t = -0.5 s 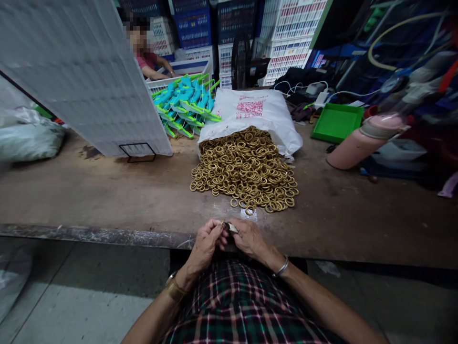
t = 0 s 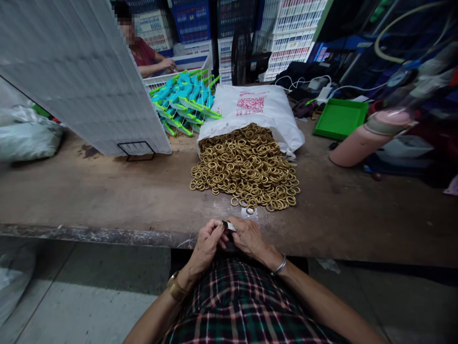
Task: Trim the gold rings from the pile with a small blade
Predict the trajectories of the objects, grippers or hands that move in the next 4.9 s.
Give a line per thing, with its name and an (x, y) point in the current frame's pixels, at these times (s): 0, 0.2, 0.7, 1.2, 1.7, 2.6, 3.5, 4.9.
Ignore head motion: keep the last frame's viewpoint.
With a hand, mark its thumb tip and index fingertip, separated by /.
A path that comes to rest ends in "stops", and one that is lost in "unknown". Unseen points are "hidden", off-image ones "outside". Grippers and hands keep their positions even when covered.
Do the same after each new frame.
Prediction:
small blade with pale handle: (230, 226) (230, 226) (228, 219) (229, 204) (229, 203) (230, 211) (224, 224) (236, 212)
gold ring: (223, 226) (223, 226) (229, 229) (210, 234) (205, 242) hidden hidden (206, 237)
gold ring: hidden hidden hidden hidden hidden (217, 222) (216, 225) (207, 232)
left hand: (223, 224)/(226, 231) (224, 224)/(226, 231) (226, 231)/(230, 240) (210, 225)/(212, 225) (209, 225)/(207, 230) (215, 221)/(215, 226) (215, 222)/(218, 228) (210, 218)/(211, 224)
right hand: (237, 232)/(228, 231) (237, 232)/(229, 231) (234, 222)/(230, 219) (235, 206)/(233, 203) (237, 206)/(235, 202) (218, 217)/(223, 223) (230, 230)/(224, 230) (230, 213)/(231, 216)

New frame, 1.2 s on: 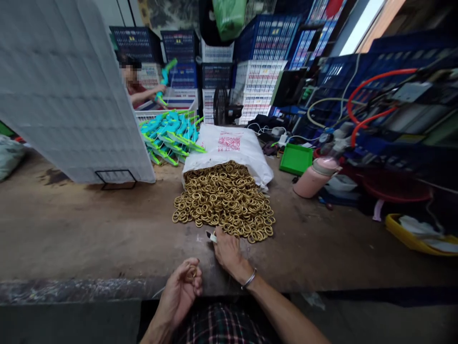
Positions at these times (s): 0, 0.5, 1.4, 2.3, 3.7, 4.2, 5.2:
small blade with pale handle: (213, 237) (212, 236) (213, 246) (207, 262) (219, 246) (212, 246) (212, 247)
gold ring: (192, 275) (186, 286) hidden hidden (188, 280) hidden hidden
gold ring: hidden hidden (200, 260) (199, 263) (189, 273) hidden hidden
left hand: (193, 264)/(195, 264) (191, 264)/(189, 271) (198, 259)/(198, 265) (198, 261)/(201, 267) (193, 255)/(194, 263) (197, 255)/(197, 258) (201, 261)/(202, 266)
right hand: (218, 239)/(216, 235) (221, 239)/(218, 234) (202, 254)/(206, 260) (214, 268)/(208, 269) (214, 247)/(214, 251) (200, 255)/(205, 260) (203, 254)/(207, 260)

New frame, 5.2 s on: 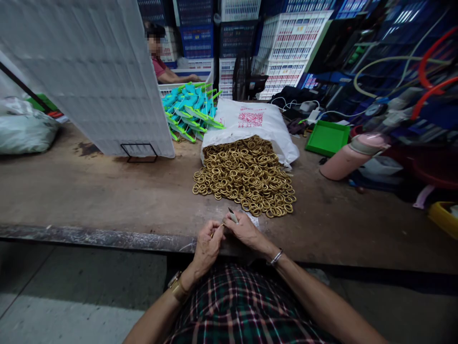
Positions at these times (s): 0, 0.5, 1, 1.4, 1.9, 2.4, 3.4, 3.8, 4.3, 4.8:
small blade with pale handle: (233, 215) (232, 215) (232, 217) (232, 216) (232, 221) (225, 229) (245, 211) (249, 214) (242, 212) (237, 211)
gold ring: (222, 226) (221, 226) (220, 227) (222, 227) (222, 227) (219, 228) (214, 235) hidden hidden hidden
gold ring: hidden hidden hidden hidden hidden hidden hidden (237, 213) (230, 217) (228, 219)
left hand: (224, 226)/(224, 231) (221, 226)/(221, 233) (221, 227)/(223, 233) (221, 227)/(224, 232) (220, 226)/(221, 233) (218, 225)/(219, 232) (217, 223)/(218, 227) (226, 214)/(225, 212) (230, 215)/(230, 220) (229, 219)/(229, 226)
right hand: (225, 220)/(229, 226) (223, 220)/(227, 229) (222, 221)/(225, 228) (222, 220)/(225, 229) (225, 223)/(226, 230) (231, 233)/(223, 232) (252, 214)/(245, 208) (242, 211)/(241, 219) (233, 213)/(235, 224) (229, 214)/(231, 222)

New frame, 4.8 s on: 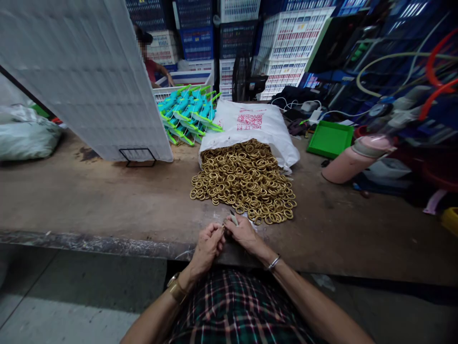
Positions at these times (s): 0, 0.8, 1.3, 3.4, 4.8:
small blade with pale handle: (234, 218) (225, 229) (223, 223) hidden (223, 233)
left hand: (224, 227)/(225, 234) (219, 225)/(221, 234) (226, 234)/(228, 243) (226, 234)/(225, 237) (216, 231)/(218, 234)
right hand: (225, 221)/(227, 229) (231, 234)/(223, 231) (227, 232)/(224, 227) (224, 228)/(225, 229) (229, 238)/(222, 236)

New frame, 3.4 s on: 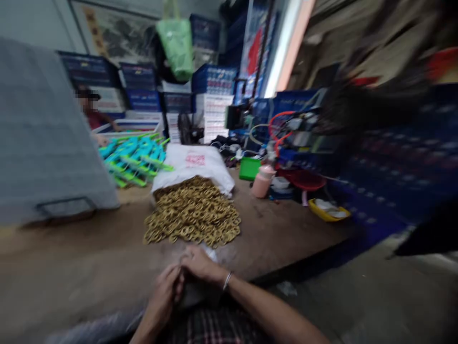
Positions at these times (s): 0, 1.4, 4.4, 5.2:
small blade with pale handle: hidden (182, 272) hidden (194, 248)
left hand: (183, 268)/(183, 274) (173, 269)/(176, 274) unknown
right hand: (182, 264)/(183, 266) (189, 275)/(182, 276) (183, 251)/(183, 248) (186, 250)/(187, 259)

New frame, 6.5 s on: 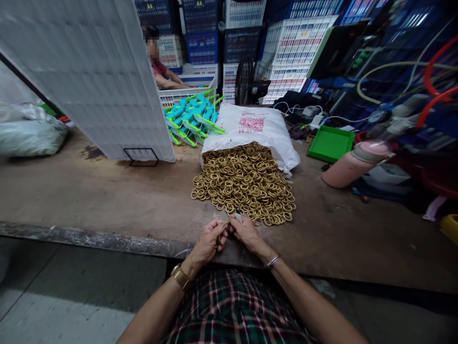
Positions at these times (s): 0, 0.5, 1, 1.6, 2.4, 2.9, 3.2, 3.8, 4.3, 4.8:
small blade with pale handle: (238, 217) (237, 219) (237, 219) (231, 227) (230, 219) stops
gold ring: (227, 225) (227, 223) (228, 225) (226, 226) (211, 236) hidden hidden hidden hidden hidden
left hand: (225, 223)/(226, 229) (227, 224)/(227, 232) (227, 224)/(228, 230) (227, 224)/(226, 230) (214, 218)/(216, 227) (221, 225)/(222, 230) (219, 226)/(216, 234) (217, 225)/(215, 226) (219, 227)/(218, 231) (222, 231)/(220, 235)
right hand: (230, 218)/(231, 228) (228, 219)/(230, 227) (229, 218)/(229, 228) (236, 229)/(231, 228) (223, 222)/(217, 226) (221, 224)/(215, 227) (221, 224)/(220, 228) (221, 227)/(222, 232) (222, 223)/(223, 232) (220, 225)/(223, 230)

